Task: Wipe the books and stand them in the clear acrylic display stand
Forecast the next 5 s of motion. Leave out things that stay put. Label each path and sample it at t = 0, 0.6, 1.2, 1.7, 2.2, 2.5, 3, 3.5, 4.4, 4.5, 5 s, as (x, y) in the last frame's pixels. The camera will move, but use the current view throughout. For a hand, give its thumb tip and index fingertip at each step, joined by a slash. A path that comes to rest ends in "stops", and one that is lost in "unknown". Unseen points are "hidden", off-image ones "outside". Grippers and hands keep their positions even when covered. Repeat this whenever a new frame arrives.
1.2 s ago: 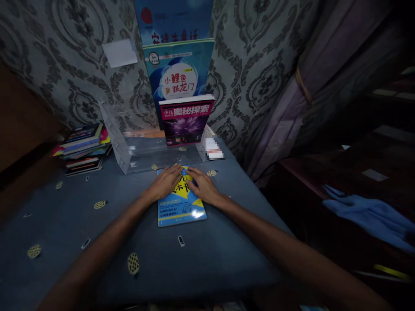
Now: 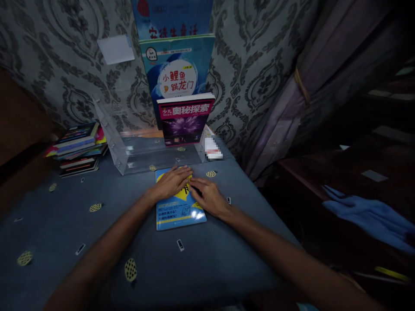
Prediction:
left hand: (188, 180)/(193, 174) (185, 176)/(191, 170) (187, 181)/(193, 176) (187, 188)/(196, 180) (189, 194)/(196, 185) (190, 197)/(197, 188) (193, 202)/(201, 194) (193, 209)/(202, 202) (189, 228)/(198, 214) (183, 229)/(192, 215) (154, 237)/(168, 223)
right hand: (190, 188)/(183, 185) (186, 191)/(180, 179) (187, 201)/(183, 185) (192, 206)/(186, 190) (196, 206)/(188, 198) (198, 205)/(189, 205) (200, 207)/(193, 211) (202, 211)/(197, 215) (201, 215)/(197, 218) (201, 215)/(197, 217) (164, 268)/(157, 225)

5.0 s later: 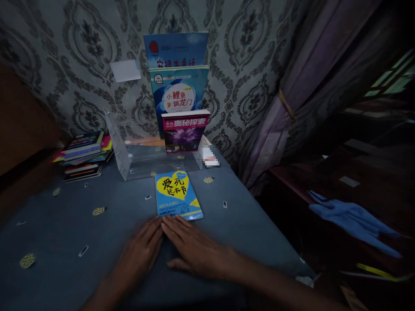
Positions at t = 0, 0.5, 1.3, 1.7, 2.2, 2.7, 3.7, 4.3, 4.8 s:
left hand: (155, 239)/(168, 225) (160, 239)/(168, 223) (165, 184)/(164, 177) (163, 184)/(164, 177) (162, 184)/(164, 177) (162, 184)/(163, 177) (168, 189)/(166, 178) (176, 188)/(174, 176) (179, 190)/(182, 178)
right hand: (164, 268)/(158, 226) (194, 249)/(185, 217) (194, 250)/(186, 218) (171, 221)/(167, 203) (164, 187)/(164, 176) (172, 186)/(176, 174) (177, 192)/(181, 180) stops

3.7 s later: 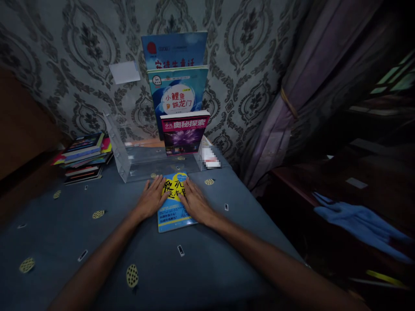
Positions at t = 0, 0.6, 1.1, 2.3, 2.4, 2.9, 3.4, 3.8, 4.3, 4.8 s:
left hand: (168, 191)/(167, 180) (177, 190)/(174, 178) (180, 193)/(183, 179) (173, 204)/(166, 187) (174, 202)/(166, 185) (167, 203)/(165, 185) (164, 200)/(163, 184) (166, 203)/(165, 188) (165, 202)/(163, 189) (167, 196)/(165, 182)
right hand: (178, 194)/(181, 181) (175, 195)/(181, 181) (175, 194)/(183, 180) (185, 200)/(188, 185) (185, 200)/(188, 186) (185, 200)/(189, 186) (184, 201)/(186, 186) (176, 200)/(180, 184) (175, 184)/(176, 174) (179, 187)/(181, 174)

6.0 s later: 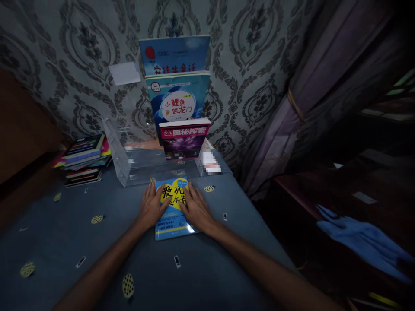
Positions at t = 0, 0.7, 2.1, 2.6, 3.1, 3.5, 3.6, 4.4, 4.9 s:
blue book with yellow heart on cover: (176, 206) (176, 206) (180, 197) (186, 217) (187, 269) (188, 247) (187, 241) (191, 162) (187, 134)
left hand: (168, 198)/(163, 185) (167, 198)/(165, 187) (157, 176)/(162, 175) (158, 207)/(166, 201) (170, 262)/(164, 236) (170, 248)/(161, 216) (172, 242)/(162, 213) (186, 162)/(172, 153) (179, 135)/(166, 130)
right hand: (179, 203)/(182, 187) (178, 208)/(184, 191) (198, 189)/(193, 182) (201, 220)/(197, 207) (205, 276)/(201, 252) (210, 257)/(201, 233) (212, 250)/(201, 230) (204, 158)/(202, 153) (206, 128)/(200, 123)

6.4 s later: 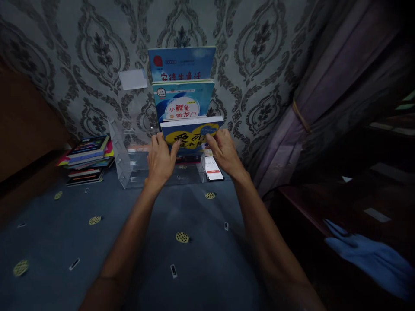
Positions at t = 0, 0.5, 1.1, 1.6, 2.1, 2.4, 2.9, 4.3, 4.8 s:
left hand: (180, 139)/(170, 136) (173, 137)/(165, 130) (167, 138)/(170, 139) (166, 135)/(170, 134) (165, 135)/(168, 132) (164, 138)/(170, 134) (165, 138)/(171, 135) (164, 143)/(172, 141) (165, 144)/(172, 144)
right hand: (207, 136)/(203, 140) (207, 134)/(202, 134) (208, 133)/(203, 136) (209, 132)/(205, 138) (207, 135)/(204, 125) (206, 136)/(203, 126) (205, 138)/(201, 128) (205, 143)/(200, 134) unknown

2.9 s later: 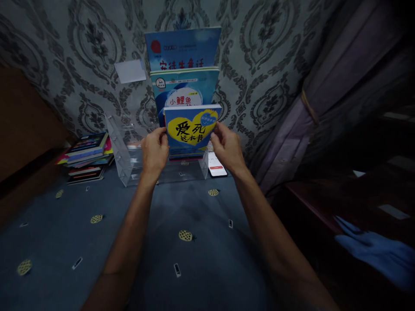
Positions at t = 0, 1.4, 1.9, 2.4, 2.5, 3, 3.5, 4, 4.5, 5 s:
blue book with yellow heart on cover: (191, 131) (189, 136) stops
left hand: (165, 134)/(172, 129) (164, 139)/(172, 136) (165, 140)/(173, 140) (165, 143)/(169, 138) (165, 143)/(170, 138) (165, 143)/(170, 134) (167, 142)/(170, 138) (167, 142)/(168, 133) (166, 142)/(167, 129) (166, 136)/(162, 113)

